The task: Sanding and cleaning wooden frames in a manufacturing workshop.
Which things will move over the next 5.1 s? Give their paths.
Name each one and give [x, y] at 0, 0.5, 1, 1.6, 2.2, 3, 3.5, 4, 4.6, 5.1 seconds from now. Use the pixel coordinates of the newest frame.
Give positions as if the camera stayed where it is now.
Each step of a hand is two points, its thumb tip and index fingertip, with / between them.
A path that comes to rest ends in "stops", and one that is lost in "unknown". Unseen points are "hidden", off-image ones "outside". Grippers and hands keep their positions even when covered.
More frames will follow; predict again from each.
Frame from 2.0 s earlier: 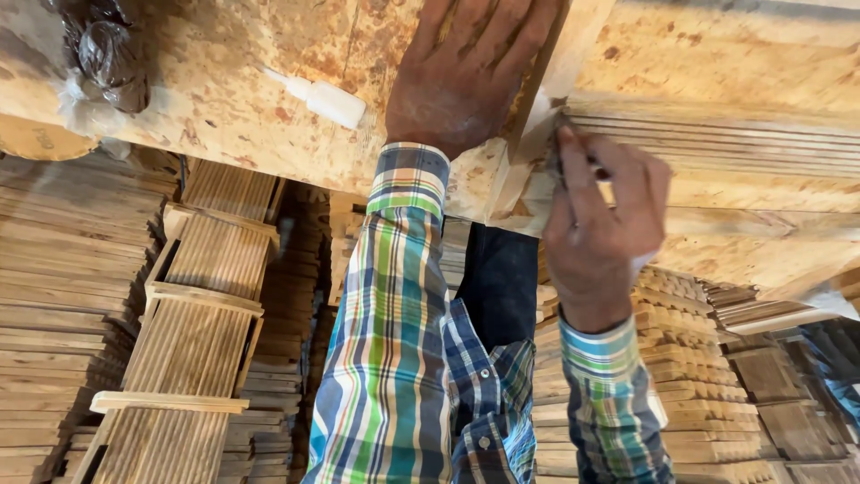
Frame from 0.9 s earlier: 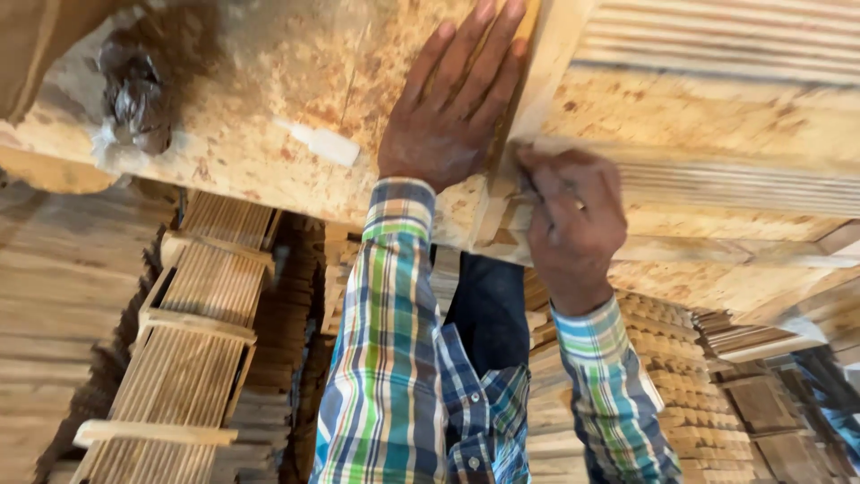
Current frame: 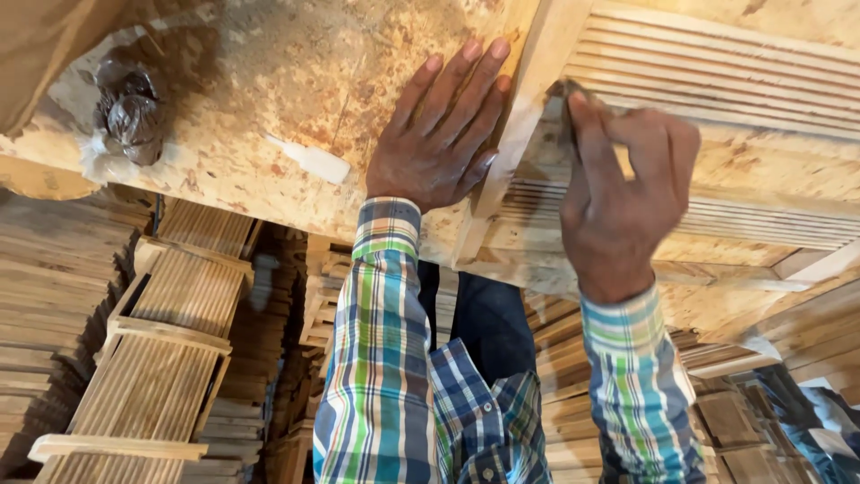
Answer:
small flat metal scraper: [564, 114] outside outside outside outside outside outside outside outside [620, 186]
left hand: [494, 146]/[499, 77] [511, 167]/[497, 75] [508, 163]/[499, 73] [509, 168]/[497, 82] [506, 171]/[494, 84] [500, 173]/[487, 90] [493, 167]/[486, 88] [496, 166]/[487, 84] [498, 169]/[491, 88] [475, 163]/[478, 98]
right hand: [552, 124]/[559, 107] outside outside outside outside outside outside outside outside [524, 122]/[537, 91]

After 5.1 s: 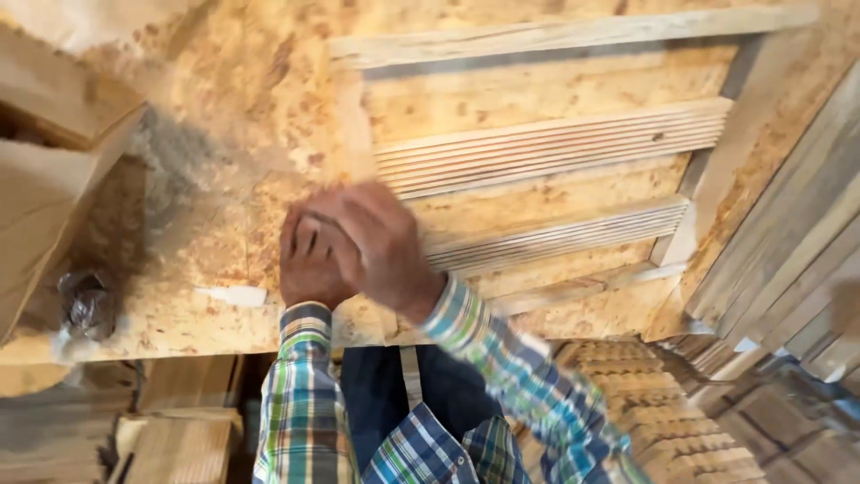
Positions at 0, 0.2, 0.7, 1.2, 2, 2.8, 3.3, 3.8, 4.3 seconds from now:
slatted wooden frame: [551, 191] [551, 191] [584, 168] [646, 197] [576, 139] [543, 76] stops
small flat metal scraper: [399, 238] [434, 286] [583, 362] [597, 382] [635, 330] [695, 194] [672, 198] [675, 200] [699, 191]
left hand: [359, 247]/[340, 203] [378, 242]/[354, 201] [536, 303]/[538, 279] [610, 339]/[618, 327] [710, 43]/[733, 13] [616, 154]/[655, 107] [621, 150]/[656, 105] [625, 149]/[645, 106] [624, 150]/[648, 101]
right hand: [310, 224]/[308, 204] [427, 289]/[418, 273] [588, 369]/[573, 359] [607, 381]/[586, 378] [634, 328]/[627, 318] [687, 199]/[701, 191] [663, 208]/[676, 192] [666, 209]/[678, 196] [696, 189]/[698, 188]

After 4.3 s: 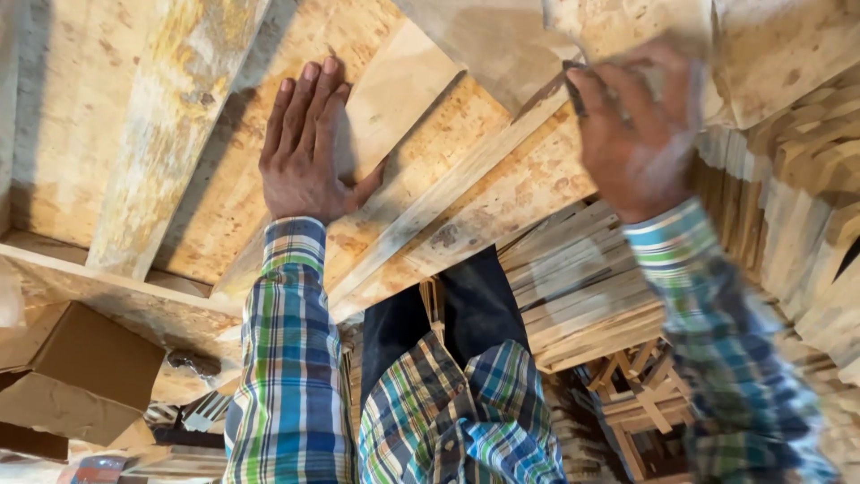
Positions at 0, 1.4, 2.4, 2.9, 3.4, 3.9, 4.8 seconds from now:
small flat metal scraper: [576, 83] [446, 99] outside [249, 225] [206, 368] [178, 458] [223, 431]
small plastic bag of brown putty: [195, 363] [195, 363] [195, 363] [195, 363] [195, 363] [227, 378] [235, 450]
left hand: [385, 150]/[338, 84] [380, 166]/[340, 88] [390, 180]/[354, 101] [414, 127]/[358, 41] [173, 377]/[157, 379] [202, 412]/[190, 417] [239, 458]/[208, 458]
right hand: [565, 89]/[570, 82] [454, 108]/[439, 71] outside [249, 90]/[265, 75] unknown

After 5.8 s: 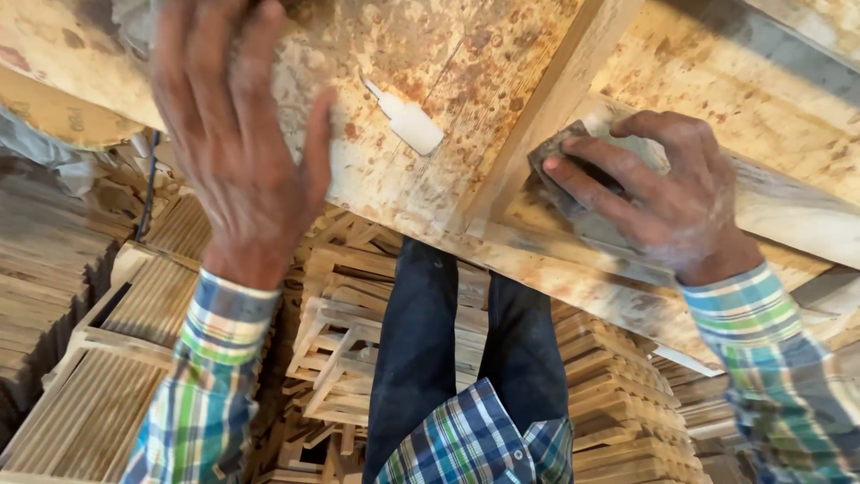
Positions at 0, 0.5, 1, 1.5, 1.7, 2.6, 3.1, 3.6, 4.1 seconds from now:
small flat metal scraper: [571, 164] [595, 130] [594, 125] [750, 104] outside outside outside outside outside
left hand: [322, 82]/[259, 10] [453, 209]/[436, 170] [473, 222]/[475, 191] outside outside outside outside outside outside
right hand: [574, 162]/[557, 152] [607, 129]/[587, 114] [592, 125]/[601, 101] [757, 108]/[764, 80] [738, 15]/outside outside outside outside outside

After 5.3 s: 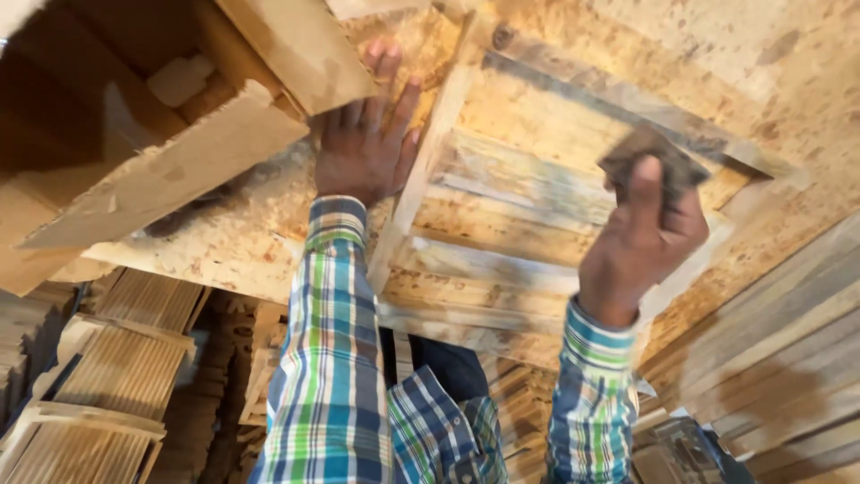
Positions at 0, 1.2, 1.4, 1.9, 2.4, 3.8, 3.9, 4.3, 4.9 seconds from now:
small flat metal scraper: [650, 168] [730, 156] [706, 149] [750, 135] [620, 342] [816, 215] [812, 200] [798, 192] [806, 202]
left hand: [415, 132]/[413, 76] [598, 204]/[638, 142] [608, 200]/[640, 144] [613, 202]/[642, 148] [643, 201]/[653, 141] [683, 213]/[726, 180] [682, 214]/[727, 182] [680, 219]/[728, 190] [674, 218]/[719, 189]
right hand: [646, 163]/[633, 150] [718, 172]/[746, 149] [707, 170]/[729, 136] [743, 132]/[750, 120] [624, 346]/[619, 336] [806, 222]/[825, 211] [801, 208]/[817, 196] [792, 197]/[802, 187] [801, 210]/[811, 200]

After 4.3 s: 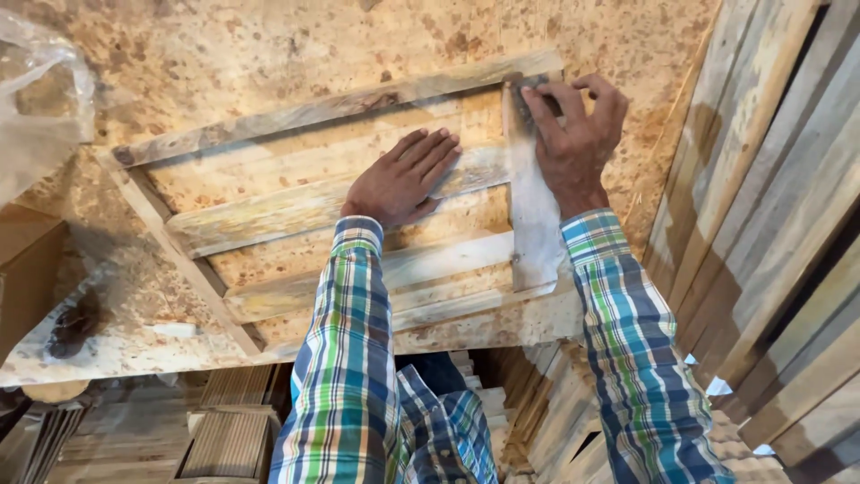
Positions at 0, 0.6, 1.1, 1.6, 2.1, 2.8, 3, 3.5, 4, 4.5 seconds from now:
slatted wooden frame: [376, 218] [376, 218] [376, 218] [370, 221] [389, 234] [337, 390] [331, 375] [337, 367] stops
small flat metal scraper: [533, 97] [569, 95] [563, 149] [522, 444] outside outside outside outside outside outside
left hand: [438, 201]/[456, 145] [438, 203]/[454, 147] [439, 210]/[454, 157] [441, 352]/[446, 328] [406, 376]/[413, 364] outside outside outside outside outside
right hand: [540, 104]/[524, 92] [579, 105]/[567, 91] [558, 150]/[556, 154] [522, 449]/[521, 438] outside outside outside outside outside outside

